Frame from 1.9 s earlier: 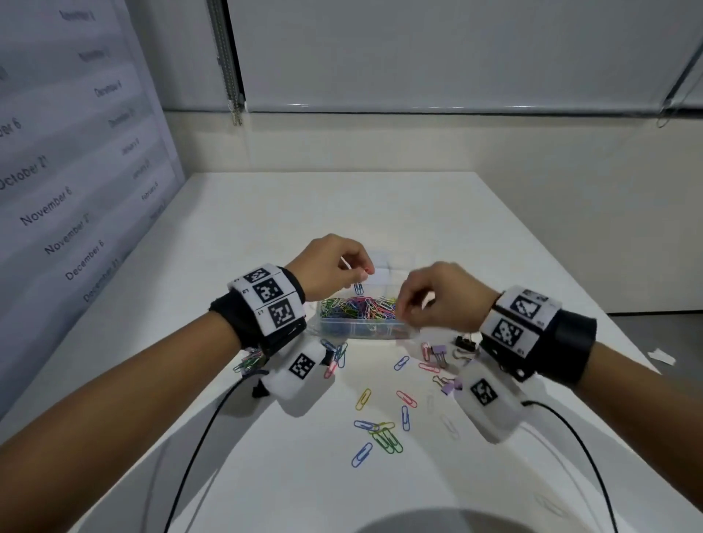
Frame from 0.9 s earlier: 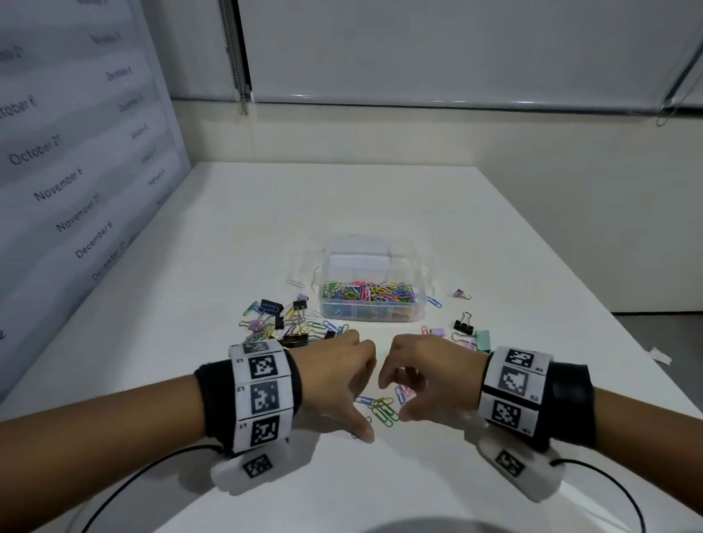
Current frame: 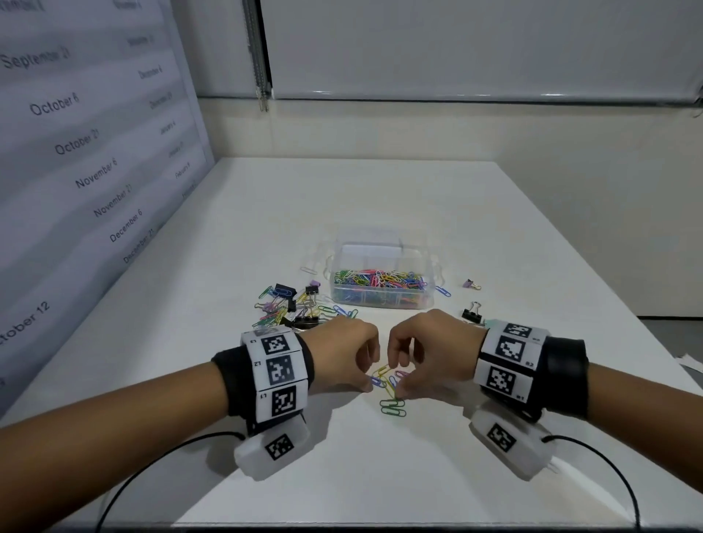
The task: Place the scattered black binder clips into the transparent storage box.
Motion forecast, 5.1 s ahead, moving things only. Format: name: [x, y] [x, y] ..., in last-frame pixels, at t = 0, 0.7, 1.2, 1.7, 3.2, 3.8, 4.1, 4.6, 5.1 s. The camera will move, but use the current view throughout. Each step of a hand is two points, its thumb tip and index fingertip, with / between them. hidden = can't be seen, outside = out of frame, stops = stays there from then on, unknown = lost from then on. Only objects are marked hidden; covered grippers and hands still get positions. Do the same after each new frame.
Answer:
bunch of colored paper clips: [388, 385] [383, 392] [401, 367] [401, 269] hidden hidden hidden hidden hidden
yellow paper clip: hidden hidden [384, 401] [384, 401] [384, 401] [379, 376] [376, 382] [396, 376] [396, 387]
yellow paper clip: [378, 356] [378, 356] [378, 356] [378, 356] [378, 356] [378, 356] [378, 356] [397, 365] [393, 378]
red paper clip: [434, 333] [434, 333] [434, 333] [434, 333] [411, 347] [411, 355] [416, 372] [420, 374] [401, 267]
blue paper clip: [408, 317] [408, 317] [408, 317] [408, 317] [408, 317] [427, 367] [430, 370] [435, 375] [440, 379]
left hand: [376, 388]/[376, 359] [372, 385]/[365, 380] [354, 366]/[353, 365] [372, 262]/[367, 266] [414, 376]/[393, 355] [392, 400]/[386, 369] [372, 386]/[374, 376] [394, 359]/[398, 360] [394, 381]/[391, 376]
right hand: [392, 393]/[391, 363] [389, 399]/[384, 386] [411, 376]/[399, 367] [406, 264]/[397, 264] [414, 336]/[414, 332] [413, 393]/[400, 346] [417, 384]/[400, 365] [416, 373]/[413, 374] [396, 270]/[403, 269]

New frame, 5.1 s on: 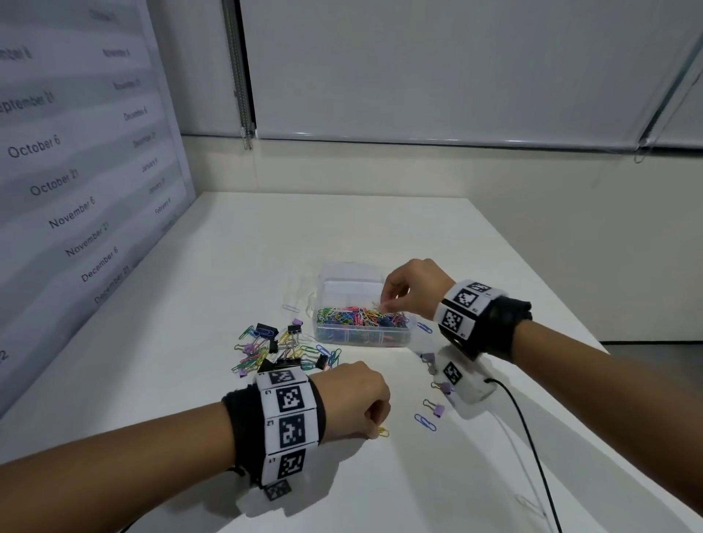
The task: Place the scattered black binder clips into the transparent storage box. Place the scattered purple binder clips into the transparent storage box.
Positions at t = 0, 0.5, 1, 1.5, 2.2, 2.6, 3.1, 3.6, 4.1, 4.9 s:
blue paper clip: [425, 422] [420, 419] [409, 414] hidden hidden hidden hidden hidden hidden hidden
black binder clip: [322, 362] [322, 362] [322, 362] [322, 362] [322, 362] [322, 362] [322, 362] [322, 362] [322, 362] [346, 389]
large black binder clip: [288, 364] [288, 364] [288, 364] [288, 364] [288, 364] hidden hidden hidden hidden [309, 377]
red paper clip: hidden hidden [324, 373] [324, 373] [324, 373] [324, 373] [324, 373] [324, 373] [324, 373] [340, 399]
left hand: [379, 426]/[376, 420] [361, 429]/[365, 433] [356, 315]/[358, 318] [355, 317]/[360, 316] [469, 462]/[483, 400] [454, 381]/[441, 387] [455, 389]/[450, 395] [411, 363]/[419, 355] [349, 291]/[364, 292] [328, 433]/[345, 373]
right hand: [378, 309]/[386, 308] [425, 422]/[429, 409] [424, 415]/[425, 415] [418, 323]/[409, 321] [528, 529]/[528, 515] [528, 525]/[532, 521] [530, 489]/[517, 492] [446, 327]/[442, 331] [441, 310]/[441, 314] [432, 330]/[430, 334]

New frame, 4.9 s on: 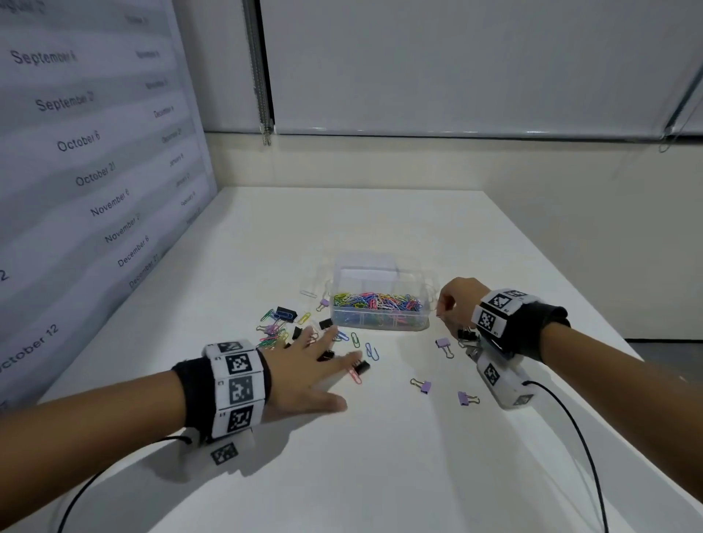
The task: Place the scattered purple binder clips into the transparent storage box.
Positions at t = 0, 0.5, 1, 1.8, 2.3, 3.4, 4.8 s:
black binder clip: [361, 367] [386, 401] stops
large black binder clip: [326, 355] [340, 373] [340, 373] [340, 373] [340, 373] [340, 373] [400, 349]
small black binder clip: [326, 323] [338, 338] stops
blue paper clip: [372, 352] [372, 352] [372, 352] [371, 354] [371, 355] [382, 294] hidden
left hand: [344, 405]/[360, 353] [321, 319]/[322, 311] [296, 297]/[305, 291] [316, 328]/[316, 323] [308, 338]/[317, 337] [322, 327]/[321, 330] [325, 382]/[317, 360]
right hand: [445, 315]/[443, 319] [446, 324]/[445, 327] [449, 290]/[450, 291] [371, 357]/[350, 338] [374, 350]/[366, 349] [382, 291]/[386, 291] [390, 356]/[388, 342]

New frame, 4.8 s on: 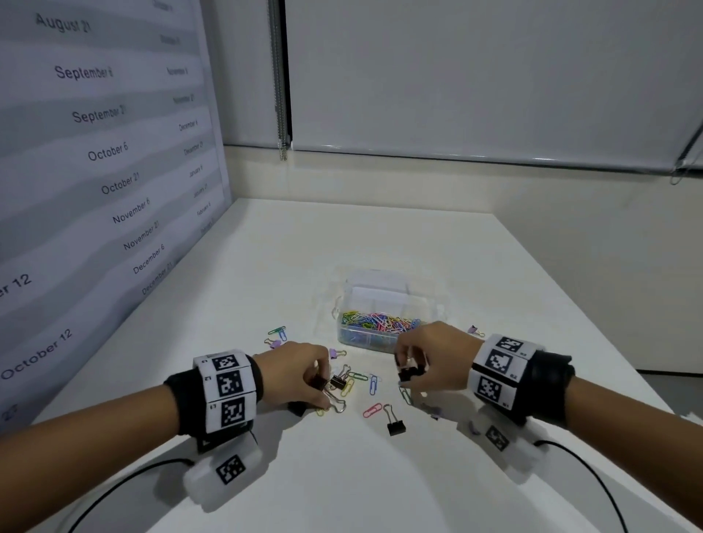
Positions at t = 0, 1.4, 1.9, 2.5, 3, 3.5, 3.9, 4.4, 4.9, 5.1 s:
black binder clip: [395, 425] [395, 425] [395, 425] [395, 425] [395, 425] [395, 425] [395, 425] [417, 448] [427, 450] [427, 450]
large black binder clip: [411, 373] hidden [424, 390] stops
small black binder clip: [337, 382] [351, 376] [452, 399] hidden hidden [450, 405] stops
large black binder clip: [316, 382] hidden hidden hidden hidden hidden hidden hidden [270, 393] [270, 393]
black binder clip: [297, 408] hidden [295, 410] [289, 434] stops
bunch of colored paper clips: [360, 380] [360, 380] [360, 380] [360, 389] [352, 388] [391, 317] hidden hidden hidden hidden
red paper clip: [372, 410] [372, 410] [372, 410] [372, 410] [372, 410] [372, 410] [386, 421] [403, 436] [408, 442] [408, 442]
left hand: [334, 403]/[327, 380] [319, 405]/[294, 381] [306, 415]/[300, 406] [343, 420]/[343, 368] [355, 403]/[347, 361] [356, 394]/[352, 382] [342, 375]/[334, 371] [344, 304]/[334, 308] [366, 303]/[371, 293] [361, 327]/[356, 313]
right hand: [401, 379]/[399, 364] [349, 384]/[352, 370] [460, 415]/[453, 396] [395, 397]/[372, 374] [360, 392]/[356, 376] [390, 312]/[388, 312] [365, 399]/[362, 380] [371, 413]/[365, 409] [392, 319]/[386, 320] [400, 329]/[392, 321]

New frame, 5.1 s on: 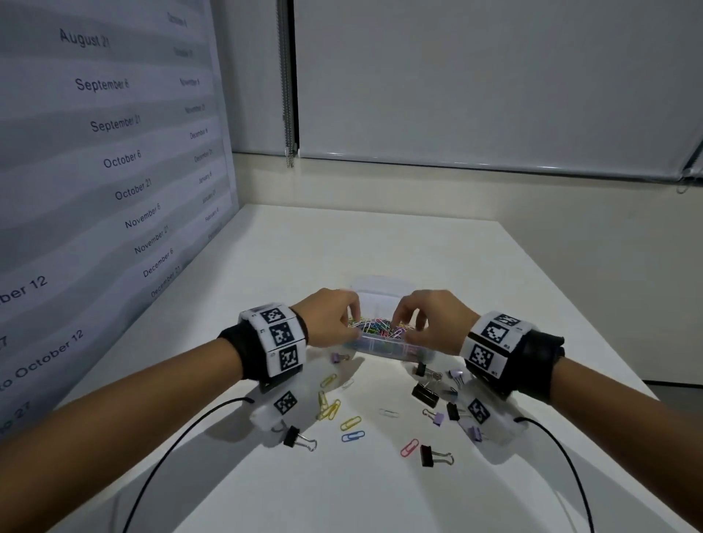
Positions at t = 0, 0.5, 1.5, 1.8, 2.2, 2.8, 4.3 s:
red paper clip: [410, 447] hidden hidden hidden [415, 316] hidden hidden
blue paper clip: [353, 436] [361, 427] [377, 315] hidden hidden hidden hidden
bunch of yellow paper clips: [328, 408] [328, 408] [328, 408] [328, 408] [328, 408] [359, 398] [390, 320]
left hand: [365, 332]/[360, 318] [359, 432]/[353, 385] [367, 316]/[383, 312] [367, 321]/[379, 297] [343, 427]/[352, 379] [349, 406]/[359, 387] [384, 318]/[383, 318]
right hand: [403, 334]/[394, 326] [397, 450]/[377, 409] [396, 419]/[387, 423] [408, 413]/[389, 428] [407, 308]/[401, 306] [402, 400]/[383, 398] [403, 329]/[398, 328]

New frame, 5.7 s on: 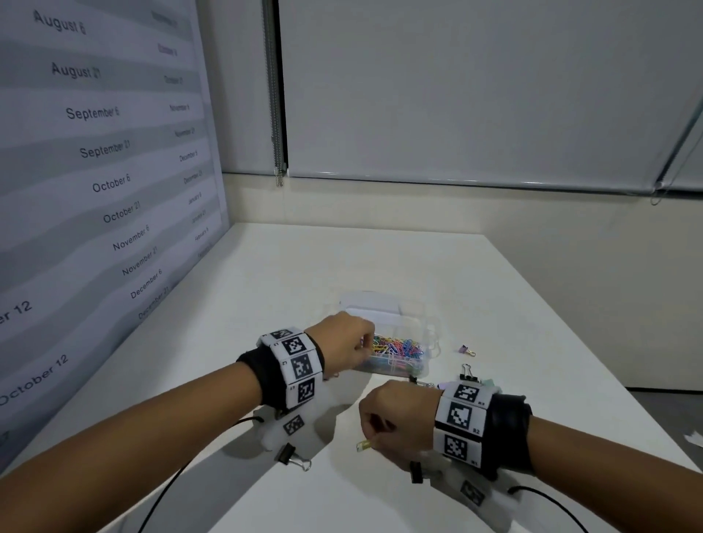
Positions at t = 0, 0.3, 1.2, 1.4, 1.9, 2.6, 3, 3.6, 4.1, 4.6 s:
yellow paper clip: [364, 445] [400, 340] hidden hidden hidden hidden hidden hidden hidden hidden
black binder clip: [288, 369] [288, 369] [288, 369] [288, 369] [288, 369] [316, 390] [339, 361] [393, 411] [394, 402] [395, 394]
left hand: [368, 344]/[368, 345] [366, 332]/[371, 332] [383, 407]/[394, 398] [336, 368]/[344, 361] [272, 389]/[282, 368] [276, 374]/[277, 334] [296, 393]/[309, 366] [306, 393]/[305, 382] [296, 405]/[292, 381] [287, 397]/[308, 386]
right hand: [372, 434]/[375, 438] [403, 334]/[398, 337] [436, 366]/[436, 374] [417, 326]/[416, 330] [364, 363]/[351, 365] [313, 401]/[325, 384] [339, 372]/[321, 352] [369, 399]/[372, 388] [316, 404]/[307, 378] [352, 341]/[348, 342]

